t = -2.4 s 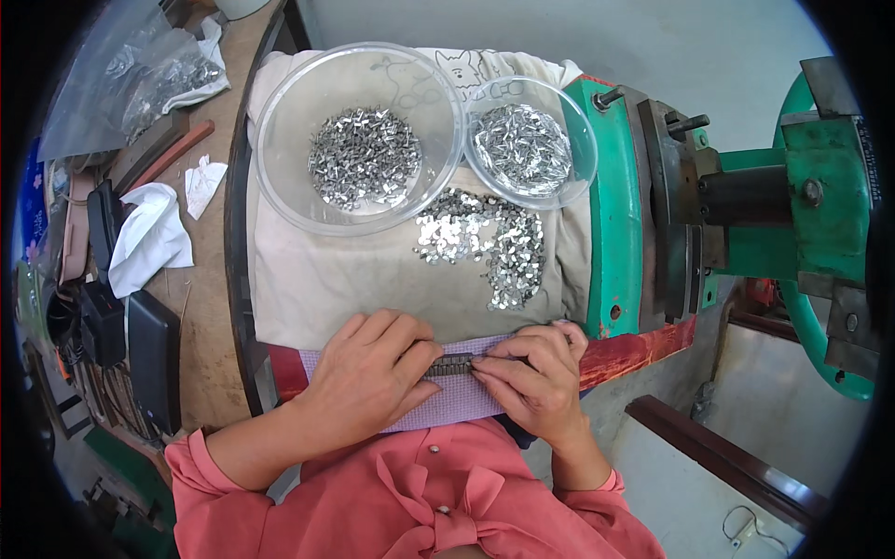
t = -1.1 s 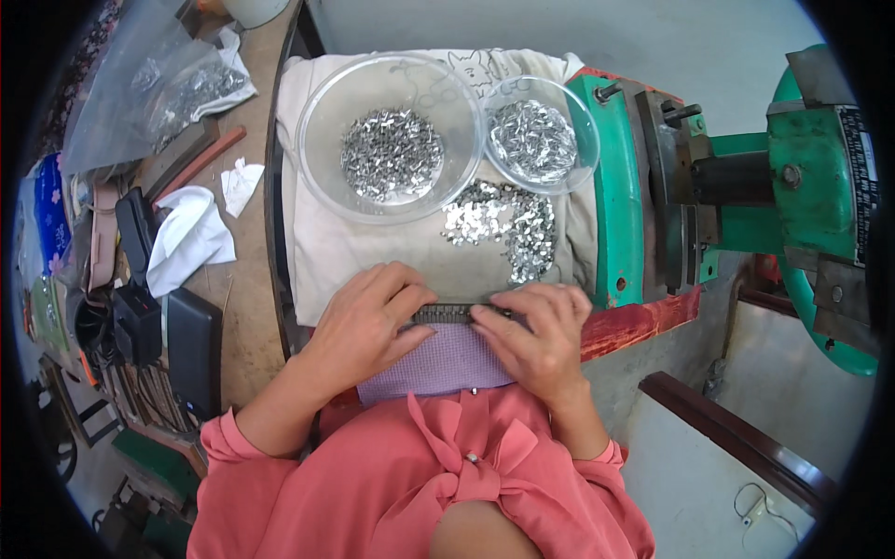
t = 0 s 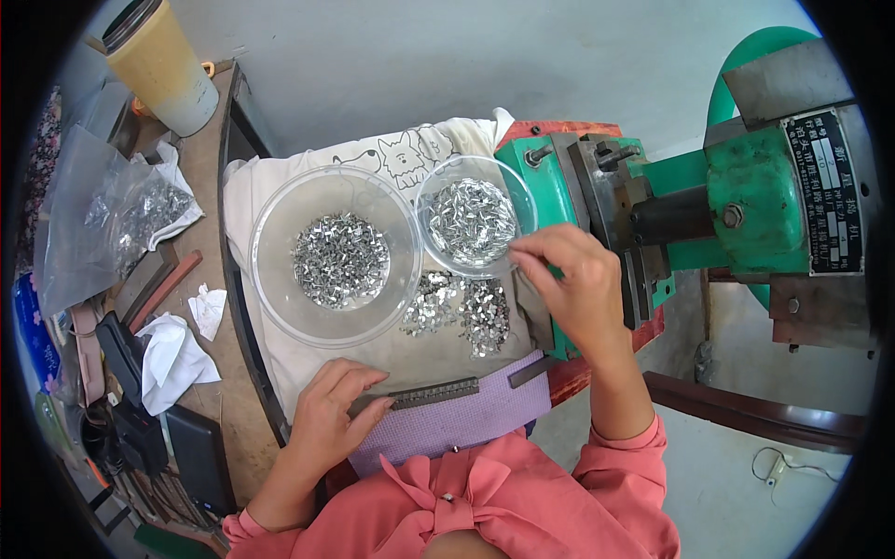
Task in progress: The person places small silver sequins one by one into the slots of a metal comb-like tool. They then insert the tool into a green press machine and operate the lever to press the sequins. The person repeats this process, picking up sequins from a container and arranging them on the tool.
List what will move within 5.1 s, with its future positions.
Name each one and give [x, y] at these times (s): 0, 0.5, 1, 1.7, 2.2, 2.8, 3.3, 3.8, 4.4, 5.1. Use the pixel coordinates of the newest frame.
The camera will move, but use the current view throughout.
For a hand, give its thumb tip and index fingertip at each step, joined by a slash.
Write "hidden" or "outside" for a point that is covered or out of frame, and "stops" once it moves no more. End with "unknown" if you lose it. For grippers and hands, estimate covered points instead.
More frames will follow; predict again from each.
small silver metal piece: hidden hidden hidden hidden hidden hidden hidden hidden [496, 195] [520, 182]
left hand: [383, 404]/[381, 377] [384, 408]/[382, 377] [387, 411]/[383, 380] [384, 405]/[382, 378] [381, 398]/[381, 373] [379, 395]/[378, 368] [375, 402]/[372, 382] [397, 402]/[396, 385] [490, 211]/[482, 196] [510, 187]/[503, 175]
right hand: [517, 257]/[520, 248] [505, 197]/[510, 190] [493, 194]/[492, 187] [492, 213]/[494, 202] [504, 216]/[505, 209] [490, 230]/[491, 223] [485, 221]/[482, 214] [477, 211]/[480, 204] [499, 195]/[491, 198] [528, 176]/[510, 177]

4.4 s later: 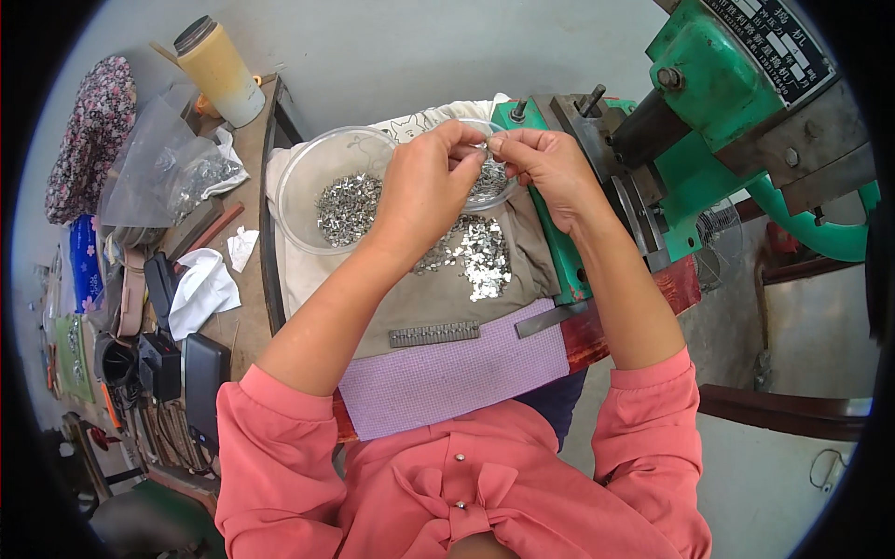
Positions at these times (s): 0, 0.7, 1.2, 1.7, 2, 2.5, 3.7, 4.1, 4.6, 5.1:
small silver metal piece: [485, 144] [499, 126] [495, 126] [459, 186] [442, 269] [444, 294] [452, 279] [452, 295] [440, 304] [425, 309]
left hand: [478, 154]/[473, 146] [488, 128]/[484, 123] [488, 136]/[487, 136] [443, 191]/[437, 185] [383, 306]/[387, 290] [402, 361]/[415, 337] [465, 345]/[467, 326] [392, 368]/[386, 328] [397, 364]/[392, 335] [387, 367]/[380, 341]
right hand: [488, 143]/[485, 151] [505, 119]/[493, 125] [496, 127]/[485, 131] [459, 181]/[459, 189] [451, 273]/[454, 268] [454, 296]/[461, 289] [462, 279]/[466, 273] [463, 298]/[468, 291] [451, 305]/[451, 294] [430, 316]/[430, 304]

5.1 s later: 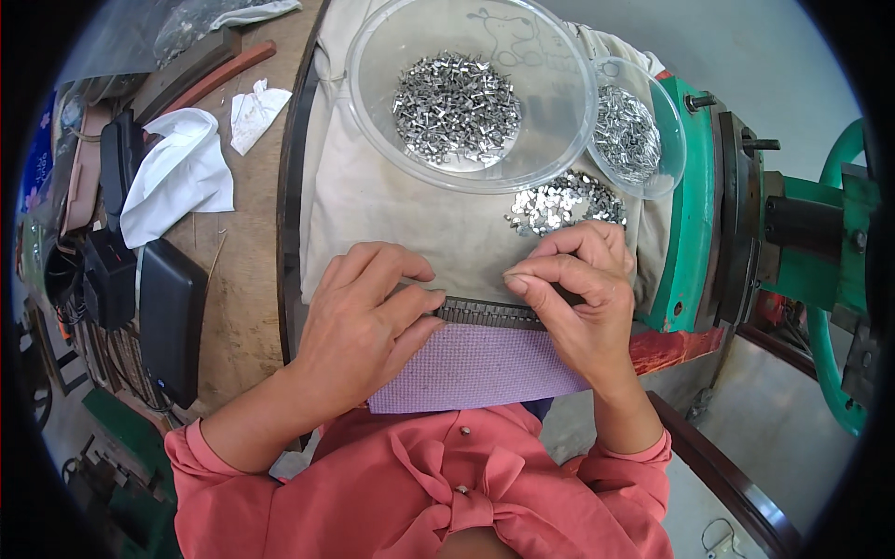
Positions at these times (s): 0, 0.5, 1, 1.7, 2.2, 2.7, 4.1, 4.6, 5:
slotted metal comb-like tool: [489, 313] [463, 312] [459, 311] [462, 311] [467, 311] [468, 310] [477, 310] [485, 312] [486, 312]
small silver metal piece: [505, 277] [453, 292] [452, 293] hidden hidden hidden hidden hidden hidden
right hand: [509, 288]/[514, 274] [463, 303]/[467, 291] [463, 307]/[467, 291] [469, 307]/[476, 288] [477, 311]/[486, 290] [480, 310]/[489, 290] [514, 315]/[521, 297] [525, 316]/[532, 299] [528, 316]/[535, 298]

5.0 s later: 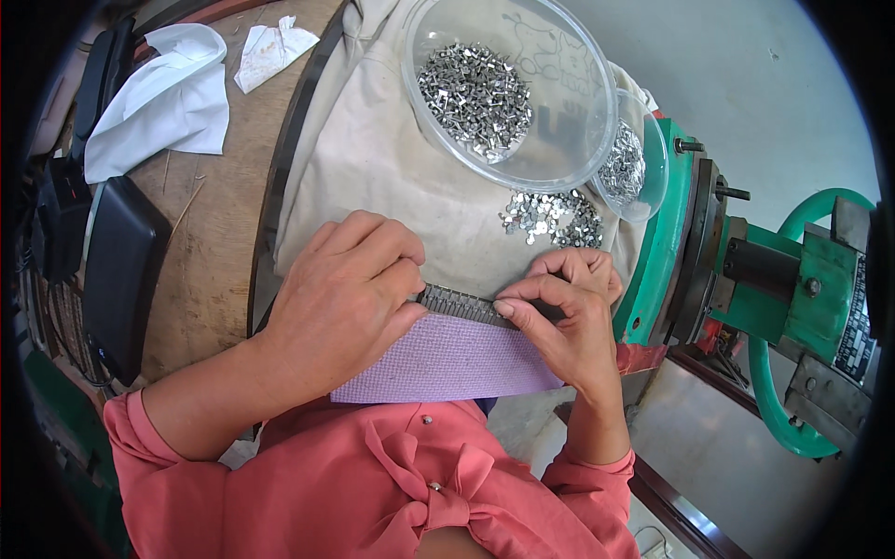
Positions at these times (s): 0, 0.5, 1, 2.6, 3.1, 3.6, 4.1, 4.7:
slotted metal comb-like tool: [466, 306] [468, 307] [433, 303] [463, 334] [464, 336] [453, 338] [463, 318] [455, 317]
left hand: [405, 315]/[405, 293] [404, 318]/[397, 297] [405, 317]/[401, 289] [413, 360]/[409, 343] [416, 365]/[412, 346] [413, 361]/[412, 344] [386, 330]/[394, 315] [379, 326]/[384, 308]
right hand: [498, 314]/[507, 298] [508, 311]/[511, 294] [441, 300]/[449, 280] [484, 310]/[486, 295] [485, 312]/[487, 297] [456, 301]/[458, 287] [552, 289]/[558, 284] [560, 301]/[553, 290]

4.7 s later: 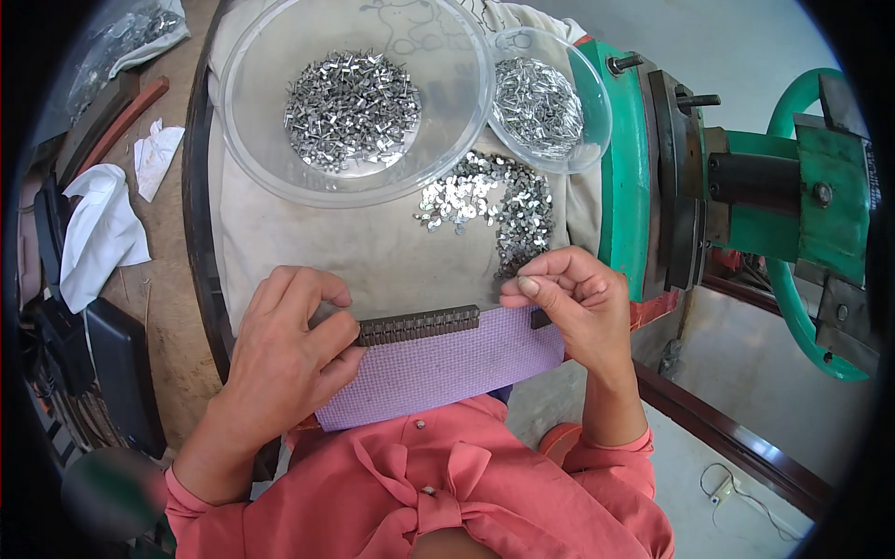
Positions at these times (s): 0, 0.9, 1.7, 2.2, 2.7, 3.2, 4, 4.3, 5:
slotted metal comb-like tool: [415, 326] [414, 326] [418, 324] [424, 325] [429, 323] stops
left hand: [346, 353]/[338, 338] [348, 351]/[338, 337] [349, 352]/[340, 336] [360, 355]/[349, 338] [366, 351]/[355, 339] [368, 343]/[357, 327] [364, 339]/[359, 329] [368, 336]/[359, 322] [378, 345]/[366, 323]
right hand: [523, 280]/[515, 269] [468, 315]/[475, 301] [465, 327]/[464, 292] [524, 325]/[532, 306] [554, 330]/[567, 314] [555, 317]/[574, 294] [547, 328]/[564, 315] [488, 333]/[498, 323] [476, 333]/[477, 325]

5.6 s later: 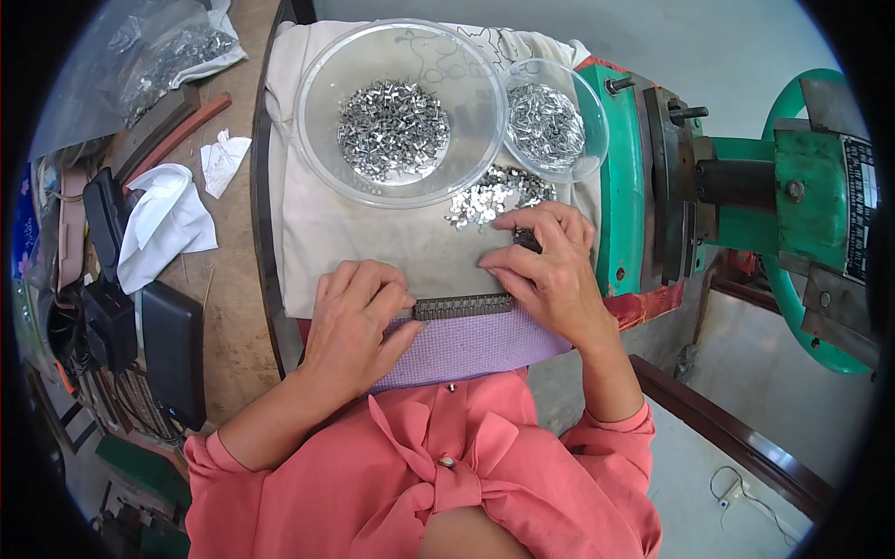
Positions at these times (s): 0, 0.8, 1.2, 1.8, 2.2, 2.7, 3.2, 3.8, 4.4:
right hand: [499, 271]/[497, 264] [499, 269]/[499, 261] [496, 307]/[501, 299] [489, 318]/[494, 311] [519, 328]/[531, 322] [555, 322]/[568, 318] [557, 318]/[578, 292] [554, 321]/[574, 290] [574, 321]/[586, 300]

